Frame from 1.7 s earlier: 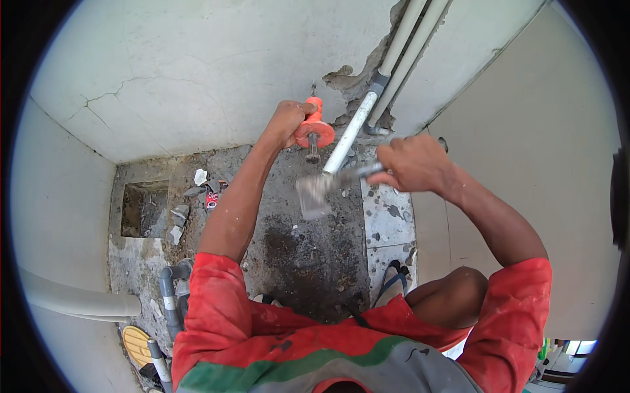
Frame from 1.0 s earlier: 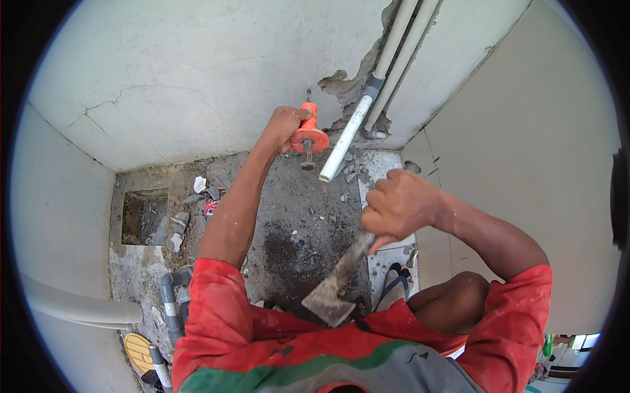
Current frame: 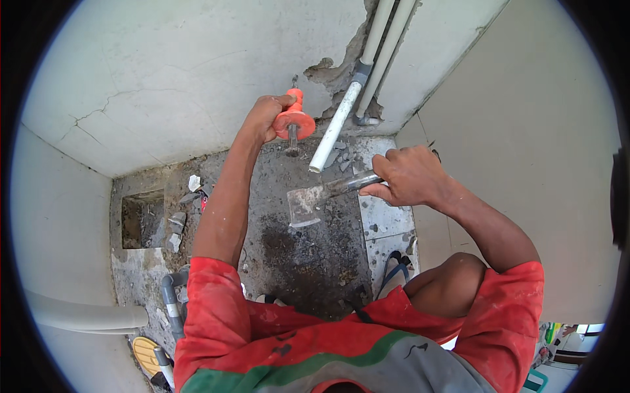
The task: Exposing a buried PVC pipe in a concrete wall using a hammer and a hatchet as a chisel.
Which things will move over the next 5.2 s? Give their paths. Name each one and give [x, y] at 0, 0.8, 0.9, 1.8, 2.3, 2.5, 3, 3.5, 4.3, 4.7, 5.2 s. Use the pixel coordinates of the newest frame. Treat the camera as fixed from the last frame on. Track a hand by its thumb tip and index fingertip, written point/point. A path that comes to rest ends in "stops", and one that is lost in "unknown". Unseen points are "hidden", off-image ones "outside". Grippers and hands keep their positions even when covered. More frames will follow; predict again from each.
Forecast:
steel chisel with orange hand guard: [294, 123] [365, 305] [398, 321] outside [146, 120] [196, 198] [230, 180] [269, 154] [269, 151] [270, 151] [276, 158]
metal-handled hatchet: [345, 186] [507, 184] [536, 173] hidden [282, 191] [295, 263] [268, 236] [216, 246] [230, 172] [231, 151] [199, 257]
left hand: [293, 99]/[297, 103] [346, 242]/[374, 249] [371, 239]/[406, 254] [441, 50]/[462, 112] [215, 132]/[199, 186] [213, 175]/[207, 188] [218, 178]/[239, 187] [266, 143]/[276, 147] [265, 154]/[275, 152] [268, 154]/[276, 151] [277, 154]/[283, 149]
right hand: [365, 185]/[392, 167] [502, 216]/[446, 239] [550, 208]/[489, 231] unknown

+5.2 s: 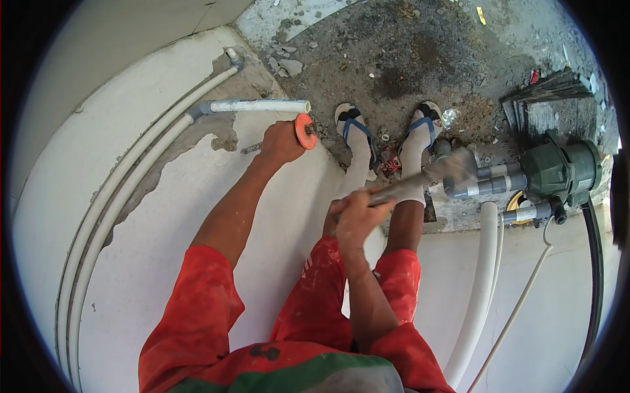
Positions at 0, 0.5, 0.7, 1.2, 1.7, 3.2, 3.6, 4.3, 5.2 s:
steel chisel with orange hand guard: [305, 132] [304, 134] [299, 139] [295, 140] [300, 142] [302, 144] [296, 146] [304, 145] [304, 152]
metal-handled hatchet: [408, 184] [508, 197] [345, 187] [320, 184] [315, 185] [316, 189] [496, 195] [318, 192] [317, 184]
left hand: [302, 134]/[295, 129] [303, 138]/[296, 133] [297, 138]/[291, 136] [301, 143]/[296, 138] [304, 142]/[297, 139] [305, 147]/[299, 142] [294, 149]/[289, 145] [297, 149]/[295, 142] [297, 153]/[295, 148]
right hand: [396, 184]/[402, 184] [432, 177]/[437, 182] [361, 202]/[367, 204] [331, 214]/[339, 211] [341, 207]/[345, 207] [326, 217]/[330, 218] [451, 205]/[447, 212] [325, 223]/[325, 226] [324, 195]/[329, 197]

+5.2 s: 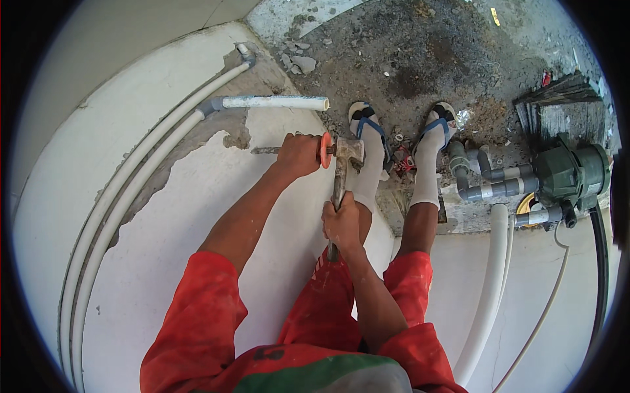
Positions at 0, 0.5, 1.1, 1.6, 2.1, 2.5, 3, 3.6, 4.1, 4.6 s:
steel chisel with orange hand guard: [326, 150] [324, 150] [323, 153] [321, 153] [319, 153] [318, 154] [316, 186] [334, 157] [334, 147] [334, 146]
metal-handled hatchet: [340, 184] [335, 188] [357, 188] [390, 195] [415, 186] [417, 169] [440, 167] [411, 195] [433, 203] [506, 211]
left hand: [319, 151]/[316, 146] [322, 150]/[317, 145] [319, 154]/[313, 151] [315, 155]/[310, 151] [316, 153]/[311, 150] [317, 154]/[310, 152] [312, 179]/[310, 179] [335, 156]/[329, 151] [336, 148]/[329, 141] [338, 148]/[329, 141]
right hand: [346, 196]/[351, 198] [345, 208]/[349, 213] [347, 211]/[352, 209] [374, 213]/[377, 211] [373, 208]/[381, 205] [395, 198]/[404, 197] [412, 204]/[422, 200] [400, 212]/[395, 219] [425, 198]/[423, 203] [455, 190]/[456, 195]

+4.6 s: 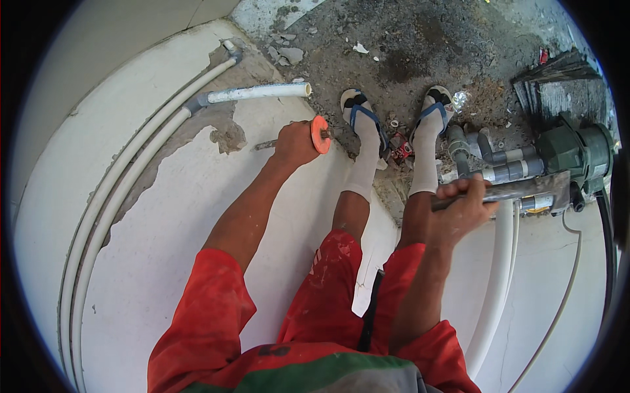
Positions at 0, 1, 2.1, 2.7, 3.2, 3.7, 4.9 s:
steel chisel with orange hand guard: [320, 135] [314, 138] [312, 136] [308, 135] stops
metal-handled hatchet: [507, 193] [544, 167] [548, 151] [540, 162] [503, 145] [466, 152] [534, 170]
left hand: [324, 137]/[315, 130] [317, 140]/[312, 132] [316, 133]/[309, 126] [314, 136]/[307, 129] stops
right hand: [449, 172]/[451, 177] [491, 168]/[489, 178] [523, 144]/[519, 152] [495, 164]/[491, 178] [473, 169]/[469, 181] [440, 190]/[449, 193] [473, 182]/[476, 186]

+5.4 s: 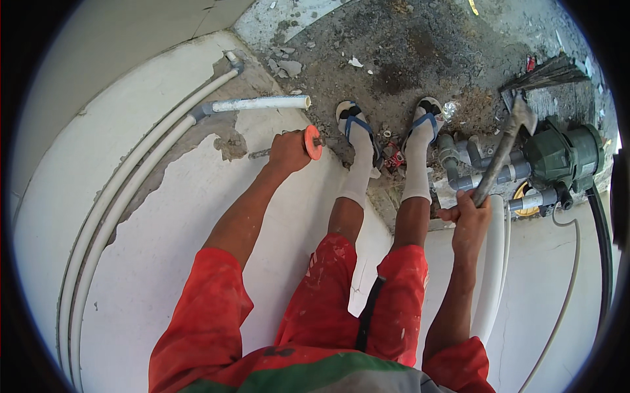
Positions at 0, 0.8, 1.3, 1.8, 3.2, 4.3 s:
steel chisel with orange hand guard: [313, 142] [326, 148] [321, 155] [317, 154] [321, 154] [324, 164]
metal-handled hatchet: [497, 165] [355, 193] [532, 153] [402, 186] [346, 193] [375, 191]
left hand: [315, 143]/[307, 139] [324, 153]/[317, 146] [323, 152]/[316, 148] [322, 153]/[317, 147] [321, 156]/[314, 152] [320, 164]/[314, 161]
right hand: [455, 191]/[458, 194] [354, 216]/[358, 220] [500, 158]/[504, 156] [387, 208]/[393, 214] [333, 224]/[340, 226] [365, 225]/[375, 226]

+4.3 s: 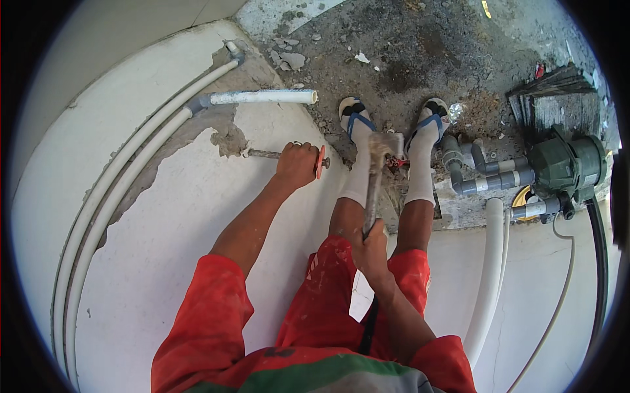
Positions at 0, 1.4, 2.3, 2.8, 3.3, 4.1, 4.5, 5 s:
steel chisel with orange hand guard: [320, 162] [320, 121] [310, 112] [310, 115] [305, 117] [314, 112] [316, 118] [316, 121]
metal-handled hatchet: [373, 192] [424, 173] [498, 140] [482, 125] [464, 127] [342, 151] [556, 161] [372, 153]
left hand: [316, 163]/[309, 160] [313, 126]/[313, 113] [318, 114]/[311, 103] [318, 117]/[311, 106] [316, 117]/[310, 112] [321, 118]/[315, 107] [317, 119]/[313, 112] [316, 123]/[309, 116]
right hand: [362, 226]/[373, 228] [403, 201]/[407, 199] [458, 151]/[462, 153] [457, 143]/[457, 149] [449, 149]/[450, 158] [398, 171]/[402, 171] [524, 146]/[523, 150] [367, 186]/[375, 188]

